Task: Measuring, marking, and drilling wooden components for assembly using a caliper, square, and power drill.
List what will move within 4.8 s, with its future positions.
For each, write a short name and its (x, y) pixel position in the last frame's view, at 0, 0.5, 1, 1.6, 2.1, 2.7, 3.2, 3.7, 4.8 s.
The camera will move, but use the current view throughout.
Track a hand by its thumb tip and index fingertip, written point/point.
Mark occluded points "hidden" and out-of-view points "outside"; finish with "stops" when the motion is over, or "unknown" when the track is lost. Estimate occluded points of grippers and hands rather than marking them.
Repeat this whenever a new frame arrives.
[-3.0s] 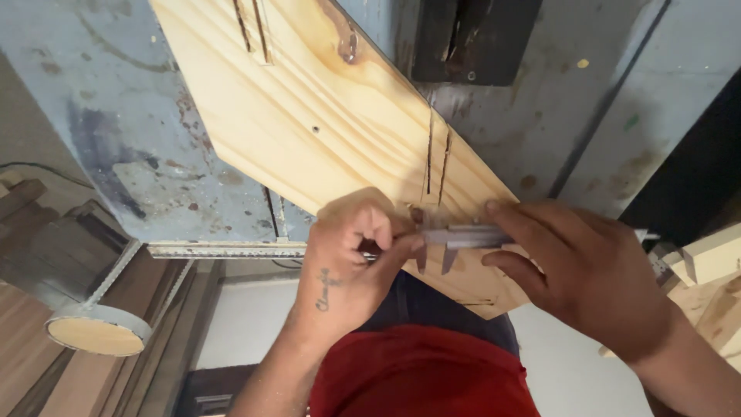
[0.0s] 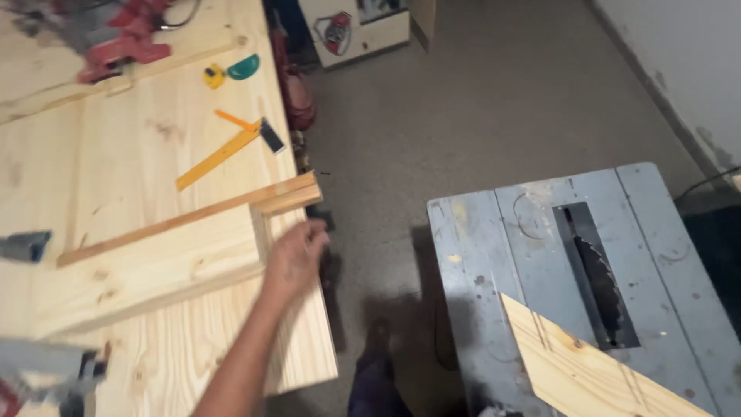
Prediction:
silver vernier caliper: hidden outside outside outside outside outside (708, 416) outside outside
orange carpenter pencil: (235, 120) (337, 185) (444, 253) outside outside outside outside hidden outside

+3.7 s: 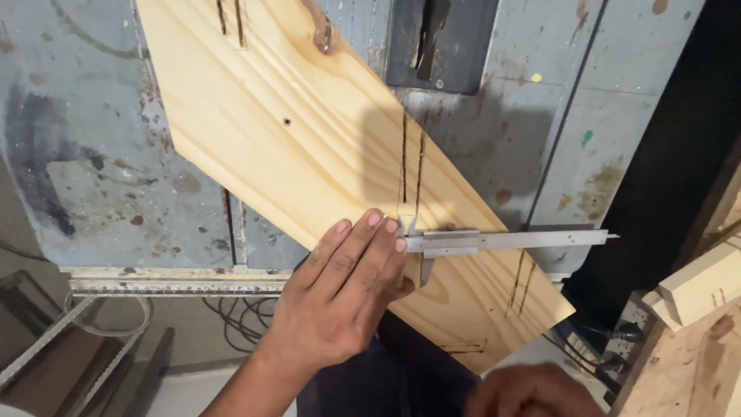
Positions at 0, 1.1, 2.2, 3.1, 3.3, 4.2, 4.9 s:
silver vernier caliper: (486, 241) (490, 248) (488, 247) (481, 248) (483, 248) (451, 252) (441, 249)
orange carpenter pencil: hidden (623, 262) (577, 212) (537, 198) (549, 194) (471, 221) (412, 228)
right hand: outside (633, 262)/(652, 291) (516, 204)/(569, 173) (494, 205)/(514, 185) (500, 201)/(517, 184) (444, 228)/(455, 208) (435, 229)/(448, 211)

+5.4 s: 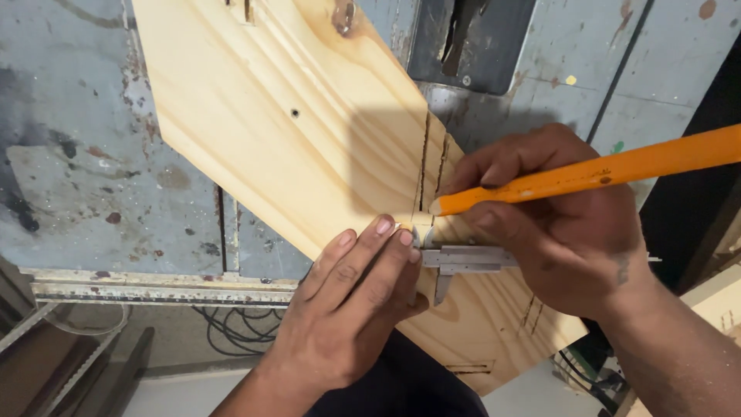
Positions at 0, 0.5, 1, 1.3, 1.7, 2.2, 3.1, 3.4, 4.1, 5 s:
silver vernier caliper: (492, 257) (447, 259) (430, 262) (419, 265) (419, 263) (424, 263) (422, 262) (426, 261) (442, 263) (487, 225)
orange carpenter pencil: (596, 174) (573, 250) (529, 289) (524, 287) (530, 283) (530, 268) (524, 273) (533, 271) (563, 264) (526, 262)
left hand: (420, 297)/(422, 253) (425, 295)/(421, 253) (413, 298)/(416, 249) (402, 301)/(413, 252) (398, 304)/(413, 252) (392, 306)/(415, 254) (389, 303)/(410, 249) (390, 302)/(412, 253) (398, 306)/(412, 251) (427, 269)/(423, 219)
right hand: (480, 209)/(494, 180) (447, 241)/(464, 225) (447, 279)/(442, 241) (434, 269)/(453, 244) (432, 270)/(457, 244) (445, 263)/(466, 241) (442, 263)/(459, 231) (446, 255)/(466, 227) (473, 256)/(491, 228) (503, 235)/(492, 217)

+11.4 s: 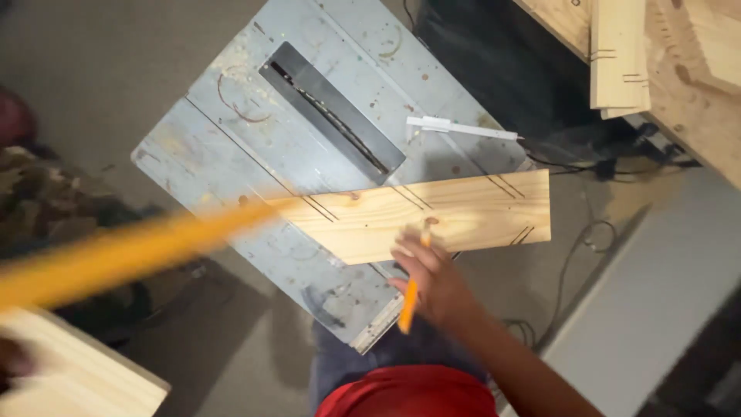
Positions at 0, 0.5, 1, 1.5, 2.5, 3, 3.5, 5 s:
angled pine board with saw cuts: (428, 217) (425, 240) (423, 257) (433, 255) stops
orange carpenter pencil: (413, 287) (421, 241) (431, 262) (411, 331) (421, 297) (424, 301) stops
try square with yellow blade and black handle: (116, 255) (359, 304) (371, 274) (373, 264) (407, 258) (406, 261) (409, 262) (413, 264)
left hand: (76, 357)/(88, 367) (308, 275)/(312, 259) (353, 244)/(359, 236) (348, 240)/(363, 225) (373, 242)/(373, 232) (383, 261)/(386, 243) (398, 266)/(389, 240) (400, 266)/(395, 243)
right hand: (393, 285)/(398, 256) (408, 276)/(402, 223) (407, 267)/(409, 251) (389, 296)/(390, 289) (394, 300)/(406, 273) (395, 303)/(410, 280) (397, 306)/(415, 282) (399, 307)/(421, 280)

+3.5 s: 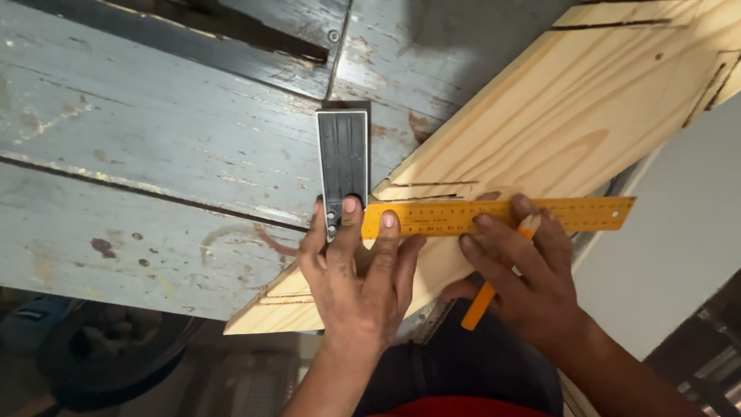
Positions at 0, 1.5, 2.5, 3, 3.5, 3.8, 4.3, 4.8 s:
orange carpenter pencil: (500, 272) (506, 269) (635, 153) (606, 191) (574, 227) (568, 227) (561, 221) (556, 214)
left hand: (427, 235)/(389, 217) (432, 236)/(405, 210) (442, 229)/(403, 212) (445, 223)/(402, 211) (443, 223)/(396, 213) (442, 224)/(395, 213) (441, 219)/(391, 223) (443, 219)/(393, 221)
right hand: (449, 291)/(468, 243) (453, 296)/(479, 232) (519, 191)/(524, 178) (505, 208)/(511, 190) (479, 227)/(487, 215) (465, 221)/(475, 217) (439, 227)/(447, 216) (448, 220)/(464, 218)

